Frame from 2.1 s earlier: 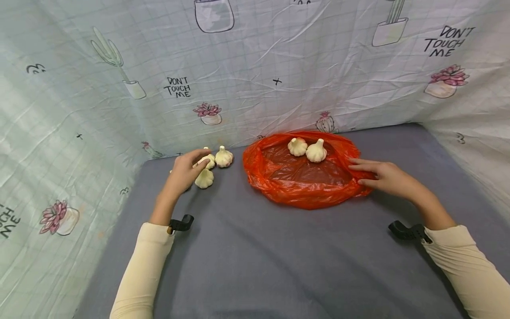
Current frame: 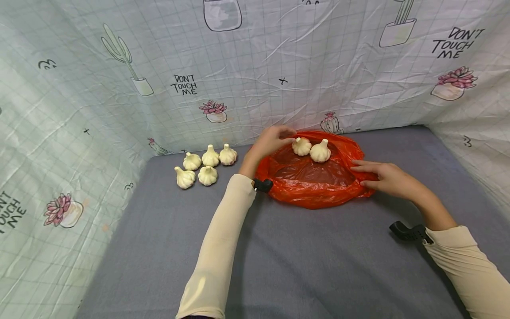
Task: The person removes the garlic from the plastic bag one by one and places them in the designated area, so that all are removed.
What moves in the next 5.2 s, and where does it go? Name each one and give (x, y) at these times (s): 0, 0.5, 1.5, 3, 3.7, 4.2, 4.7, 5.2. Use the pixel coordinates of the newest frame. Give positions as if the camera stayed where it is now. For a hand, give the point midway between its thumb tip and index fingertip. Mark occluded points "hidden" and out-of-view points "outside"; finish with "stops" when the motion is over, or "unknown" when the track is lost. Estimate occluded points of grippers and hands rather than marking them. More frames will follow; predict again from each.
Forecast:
white garlic bulb: (301, 146) (301, 146) (305, 147) (292, 150) (278, 152) (266, 156) (260, 159) (256, 160)
left hand: (296, 138) (301, 138) (309, 139) (296, 141) (283, 141) (272, 146) (266, 149) (260, 150)

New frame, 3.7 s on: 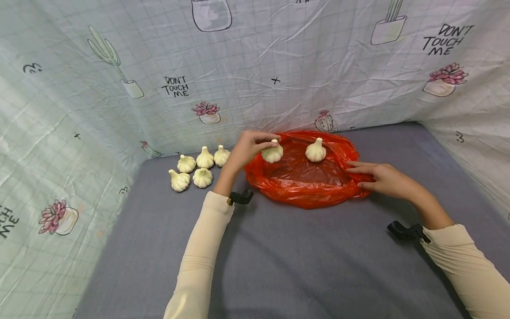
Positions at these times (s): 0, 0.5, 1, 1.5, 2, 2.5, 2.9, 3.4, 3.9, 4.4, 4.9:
white garlic bulb: (273, 152) (260, 157) (255, 160) (250, 162) (244, 163) (241, 164) (237, 165) (231, 168) (223, 168) (217, 169) (218, 171)
left hand: (277, 142) (266, 146) (260, 150) (254, 151) (248, 153) (245, 154) (241, 156) (235, 158) (225, 158) (220, 160) (219, 162)

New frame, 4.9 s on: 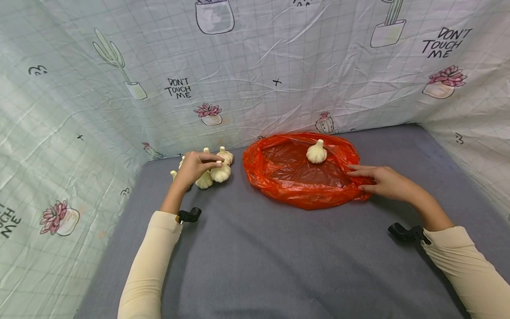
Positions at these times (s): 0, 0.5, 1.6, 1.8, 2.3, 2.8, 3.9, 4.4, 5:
left hand: (221, 163) (222, 164) (222, 166) (227, 162) (263, 147) (284, 142) (318, 139) (322, 143) (321, 146)

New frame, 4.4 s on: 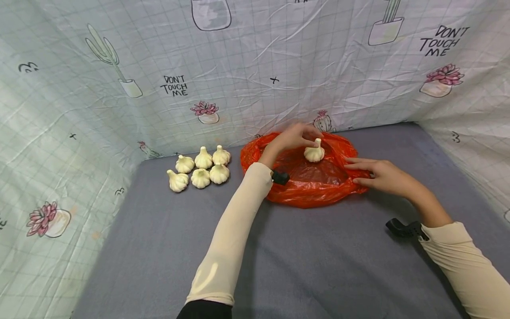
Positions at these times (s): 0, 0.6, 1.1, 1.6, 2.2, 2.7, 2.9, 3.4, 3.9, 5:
white garlic bulb: (314, 152) (313, 153) (314, 151) (308, 146) (294, 146) (281, 151) (278, 151) (268, 155) (255, 160) (228, 174)
left hand: (320, 142) (319, 145) (319, 142) (313, 135) (298, 136) (285, 141) (281, 142) (270, 145) (256, 150) (227, 163)

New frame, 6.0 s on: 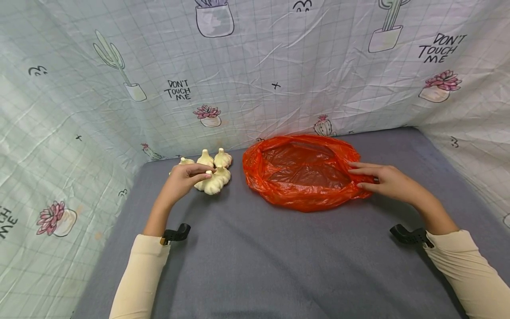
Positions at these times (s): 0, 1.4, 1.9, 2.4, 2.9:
white garlic bulb: (212, 183) (188, 191) (178, 196) (172, 198) (170, 200)
left hand: (211, 173) (187, 182) (174, 186) (168, 189) (167, 191)

